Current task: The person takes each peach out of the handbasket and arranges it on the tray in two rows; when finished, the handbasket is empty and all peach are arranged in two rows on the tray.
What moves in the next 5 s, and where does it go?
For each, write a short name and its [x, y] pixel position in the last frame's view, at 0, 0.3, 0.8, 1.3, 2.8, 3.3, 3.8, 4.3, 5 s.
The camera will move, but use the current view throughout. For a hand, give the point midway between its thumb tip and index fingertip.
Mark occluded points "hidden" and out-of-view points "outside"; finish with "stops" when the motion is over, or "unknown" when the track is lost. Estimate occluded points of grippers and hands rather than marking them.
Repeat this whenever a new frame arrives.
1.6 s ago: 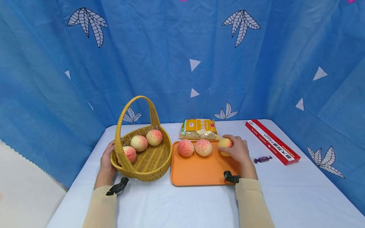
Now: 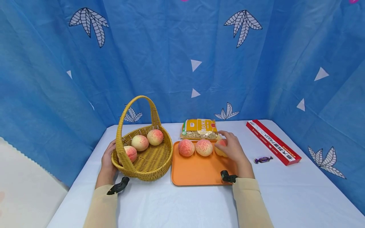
right hand: [217, 139] [213, 137] [204, 136] [199, 137] [179, 146] [170, 149] [158, 149] [154, 148] [151, 140]

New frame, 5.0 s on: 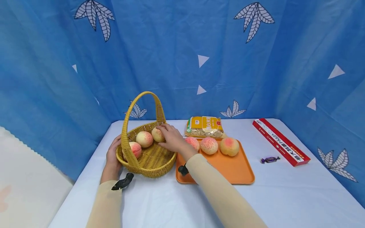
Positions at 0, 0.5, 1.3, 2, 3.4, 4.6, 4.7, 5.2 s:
pink and cream peach: [159, 134] [159, 133] [160, 138] [159, 139] [162, 147] [178, 144] [180, 145] [187, 153]
right hand: [155, 136] [156, 134] [157, 139] [156, 139] [161, 146] [177, 140] [178, 142] [183, 152]

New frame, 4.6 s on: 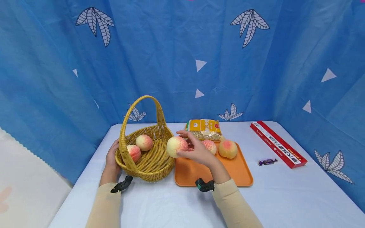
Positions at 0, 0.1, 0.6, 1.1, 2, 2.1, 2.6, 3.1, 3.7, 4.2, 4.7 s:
pink and cream peach: [177, 147] [179, 148] [186, 156] [189, 163] stops
right hand: [176, 143] [177, 145] [182, 155] [185, 164] [185, 166] [185, 166] [185, 161] [182, 156] [179, 153] [174, 149] [171, 146]

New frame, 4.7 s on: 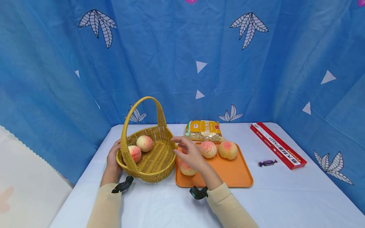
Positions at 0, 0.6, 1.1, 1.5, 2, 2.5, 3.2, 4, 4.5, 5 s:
right hand: [171, 146] [167, 148] [161, 146] [151, 144] [146, 143] [146, 142] [140, 145] [144, 147] stops

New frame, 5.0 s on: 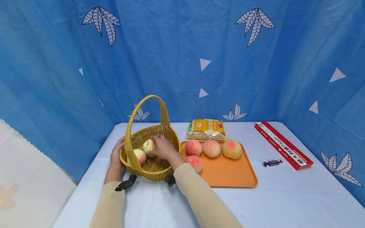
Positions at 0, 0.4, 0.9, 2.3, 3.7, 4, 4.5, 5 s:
pink and cream peach: [151, 147] [151, 147] [150, 145] [148, 137] [184, 131] [191, 133] [203, 135] [214, 136]
right hand: [147, 146] [147, 146] [147, 144] [145, 136] [184, 130] [192, 132] [204, 133] [213, 133]

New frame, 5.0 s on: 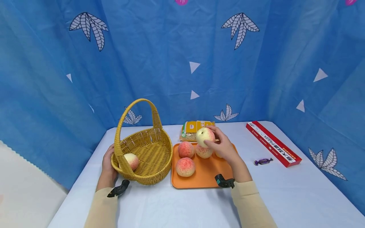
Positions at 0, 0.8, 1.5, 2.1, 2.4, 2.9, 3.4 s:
pink and cream peach: [205, 137] [210, 143] [213, 150] [214, 160] [213, 163] [212, 167] [210, 167]
right hand: [205, 134] [207, 140] [209, 148] [208, 160] [207, 164] [205, 168] [203, 169]

